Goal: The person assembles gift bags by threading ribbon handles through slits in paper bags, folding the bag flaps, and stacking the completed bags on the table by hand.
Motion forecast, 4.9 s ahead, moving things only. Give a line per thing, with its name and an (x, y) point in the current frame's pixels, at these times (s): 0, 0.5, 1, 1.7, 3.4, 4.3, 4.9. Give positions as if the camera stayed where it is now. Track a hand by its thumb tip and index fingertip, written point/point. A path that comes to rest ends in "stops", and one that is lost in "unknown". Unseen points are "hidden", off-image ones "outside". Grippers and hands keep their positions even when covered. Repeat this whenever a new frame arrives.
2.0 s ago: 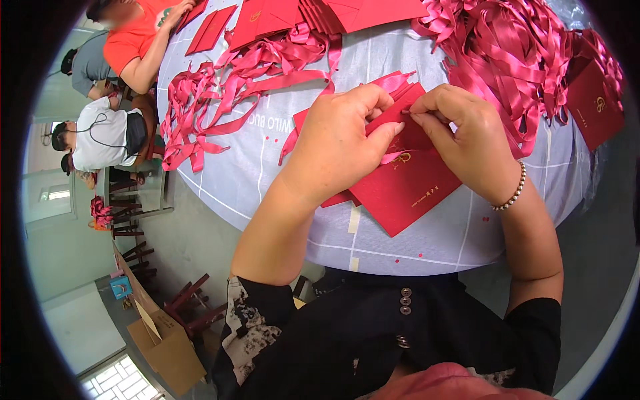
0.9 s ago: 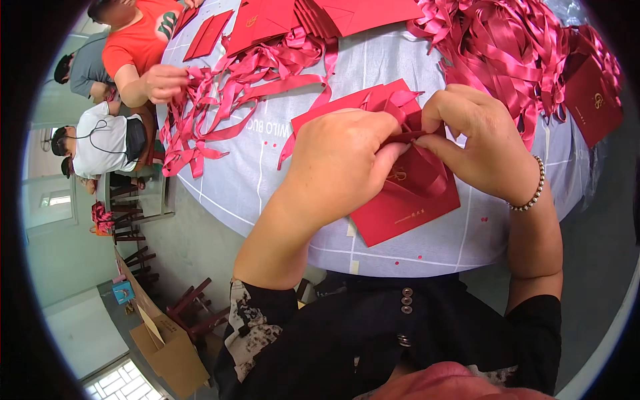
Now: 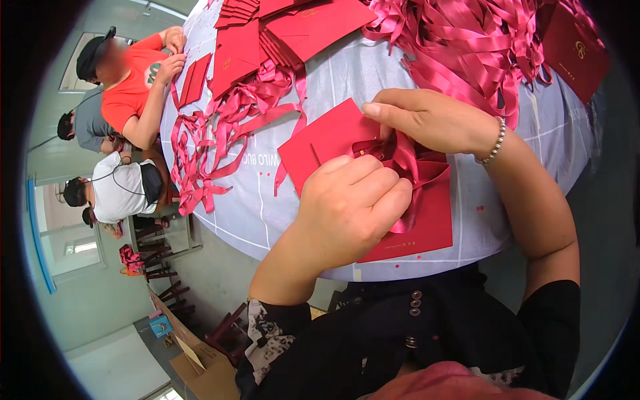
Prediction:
red paper gift bag: (408, 212) (404, 210) (424, 224) (424, 224) (578, 59) stops
red paper gift bag: (342, 140) (342, 140) (342, 140) (342, 140) (391, 171) (393, 176) (394, 184)
pink satin ribbon: (408, 195) (410, 205) (434, 212) (433, 176) hidden hidden hidden
left hand: (394, 199)/(398, 190) (395, 175)/(396, 168) (416, 205)/(417, 195) (418, 207)/(419, 196) (389, 162)/(367, 122) (372, 154)/(350, 134) (368, 160)/(358, 136)
right hand: (366, 112)/(382, 124) (372, 104)/(382, 103) (380, 119)/(382, 118) (378, 118)/(382, 103) (597, 78)/(602, 75) (415, 76)/(427, 66) (385, 144)/(384, 136)

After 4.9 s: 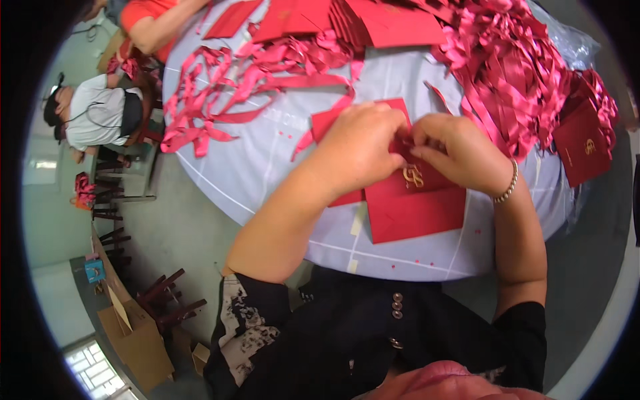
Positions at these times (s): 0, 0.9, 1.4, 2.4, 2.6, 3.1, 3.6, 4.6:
red paper gift bag: (414, 190) (433, 168) (437, 172) (426, 170) (427, 170) (427, 175) (448, 157) (459, 192)
pink satin ribbon: hidden hidden hidden (402, 121) (407, 121) hidden hidden (462, 179)
left hand: (397, 160)/(397, 136) (404, 147)/(422, 116) (400, 151)/(408, 125) (400, 132)/(401, 122) (399, 126)/(401, 124) (401, 126)/(401, 126) (403, 122)/(404, 120) (428, 163)/(445, 155)
right hand: (420, 152)/(422, 144) (435, 130)/(444, 130) (441, 126)/(451, 129) (420, 129)/(421, 126) (421, 130)/(423, 127) (422, 134)/(420, 130) (415, 139)/(415, 126) (445, 146)/(452, 138)

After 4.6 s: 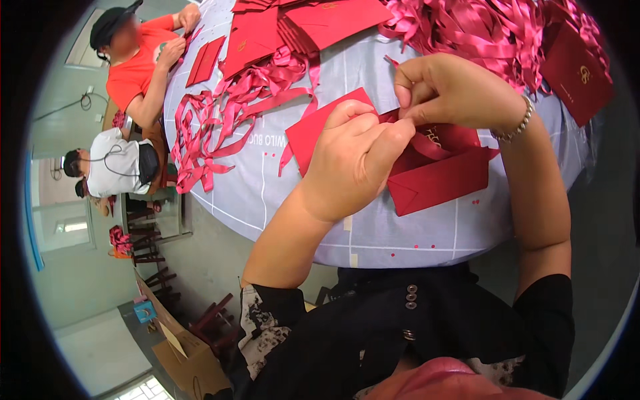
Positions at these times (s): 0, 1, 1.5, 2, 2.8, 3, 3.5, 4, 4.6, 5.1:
red paper gift bag: (435, 165) (384, 162) (392, 174) (386, 167) (389, 167) (388, 168) (392, 172) (389, 169) (393, 171) (406, 195)
pink satin ribbon: (435, 150) (395, 145) (396, 134) (399, 107) (406, 138) (407, 138) (389, 134) (395, 118) (387, 128) (429, 174)
left hand: (397, 144)/(404, 131) (347, 121)/(332, 123) (368, 126)/(366, 119) (361, 130)/(360, 125) (372, 135)/(371, 119) (372, 135)/(370, 118) (371, 137)/(372, 117) (366, 134)/(366, 111) (368, 139)/(364, 125) (387, 171)/(398, 160)
right hand: (407, 122)/(412, 111) (416, 121)/(420, 113) (391, 139)/(390, 133) (454, 68)/(452, 60) (397, 116)/(397, 117) (396, 111)/(391, 107) (389, 119)/(384, 116) (385, 128)/(383, 119) (399, 122)/(396, 105) (414, 148)/(409, 141)

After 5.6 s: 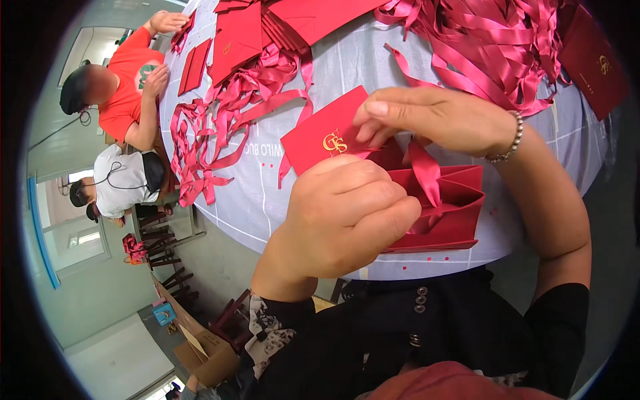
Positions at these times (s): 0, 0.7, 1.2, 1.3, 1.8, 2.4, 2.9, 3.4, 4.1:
red paper gift bag: (430, 205) (425, 201) (390, 159) (390, 159) (390, 159) (394, 179) (413, 178) (414, 176) (411, 172)
pink satin ribbon: (427, 178) (394, 89) (353, 89) (353, 89) (334, 139) (343, 180) (333, 105) (346, 101) (346, 101)
pink satin ribbon: hidden hidden (454, 97) (454, 97) (414, 55) (367, 89) (397, 91) (397, 90) (414, 115)
left hand: (404, 214)/(406, 208) (393, 172)/(377, 153) (296, 96)/(293, 85) (343, 113)/(327, 93) (331, 116)/(329, 96) (370, 148)/(371, 112) (317, 107)/(294, 84) (380, 148)/(366, 140) (371, 149)/(364, 127)
right hand: (372, 109)/(366, 130) (405, 23)/(393, 45) (433, 44)/(431, 31) (428, 71)/(430, 57) (428, 53)/(414, 41) (412, 119)/(397, 116) (425, 104)/(416, 106) (429, 90)/(413, 87) (425, 123)/(394, 113)

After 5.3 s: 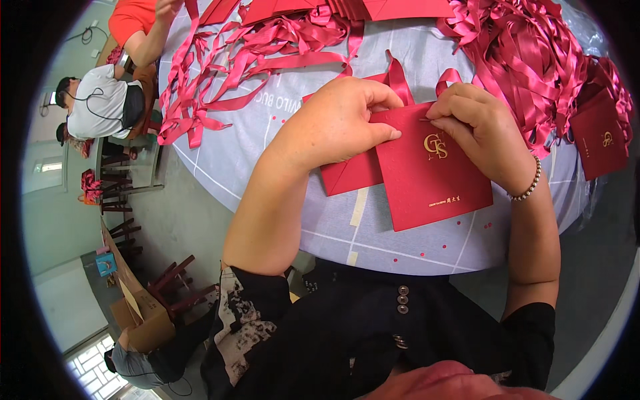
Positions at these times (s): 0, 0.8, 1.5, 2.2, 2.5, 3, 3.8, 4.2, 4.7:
red paper gift bag: (432, 166) (428, 169) (426, 176) (440, 168) (442, 176) (446, 184) (447, 198) (429, 189) (416, 173)
pink satin ribbon: (449, 82) (451, 80) (455, 84) (457, 124) (470, 136) (438, 190) (439, 209) (426, 155) (464, 135)
left hand: (394, 134)/(396, 111) (392, 135)/(399, 108) (392, 131)/(402, 113) (402, 132)/(420, 115) (413, 140)/(424, 125) (412, 151)/(427, 143) (412, 164)/(426, 158) (398, 142)/(408, 112) (379, 118)/(376, 107)
right hand: (442, 122)/(436, 114) (423, 124)/(428, 123) (423, 138)/(425, 129) (439, 124)/(447, 120) (439, 133)/(442, 120) (427, 111)/(446, 109) (438, 137)/(461, 128) (419, 164)/(427, 136) (515, 154)/(525, 141)

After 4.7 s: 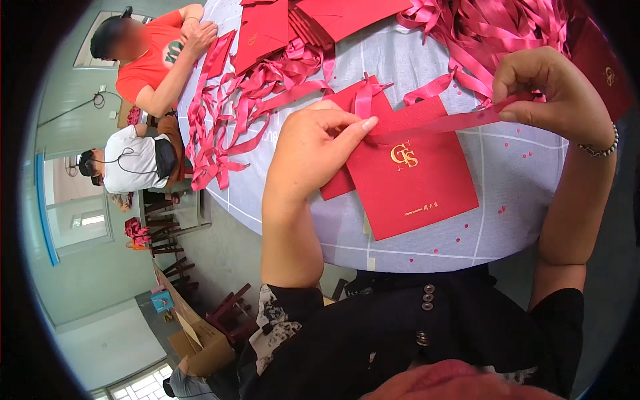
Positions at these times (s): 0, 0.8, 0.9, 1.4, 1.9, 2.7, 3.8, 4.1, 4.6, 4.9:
red paper gift bag: (413, 172) (413, 178) (408, 179) (404, 183) (403, 184) (393, 180) (394, 180) (394, 176) stops
pink satin ribbon: (445, 124) (434, 127) (434, 129) (427, 136) (426, 124) (420, 183) (409, 162) (410, 167) (399, 163) (410, 165)
left hand: (364, 131)/(360, 121) (397, 155)/(399, 120) (396, 154)/(396, 122) (391, 151)/(384, 128) (403, 162)/(389, 133) (385, 140)/(376, 127) (381, 131)/(376, 124) (378, 132)/(377, 122) (383, 135)/(381, 122) (387, 139)/(382, 125)
right hand: (498, 127)/(506, 110) (461, 100)/(453, 79) (442, 85)/(441, 63) (440, 93)/(448, 84) (439, 73)/(434, 72) (422, 125)/(419, 118) (397, 125)/(401, 117) (396, 122)/(407, 118) (398, 126)/(405, 120) (414, 136)/(415, 127)

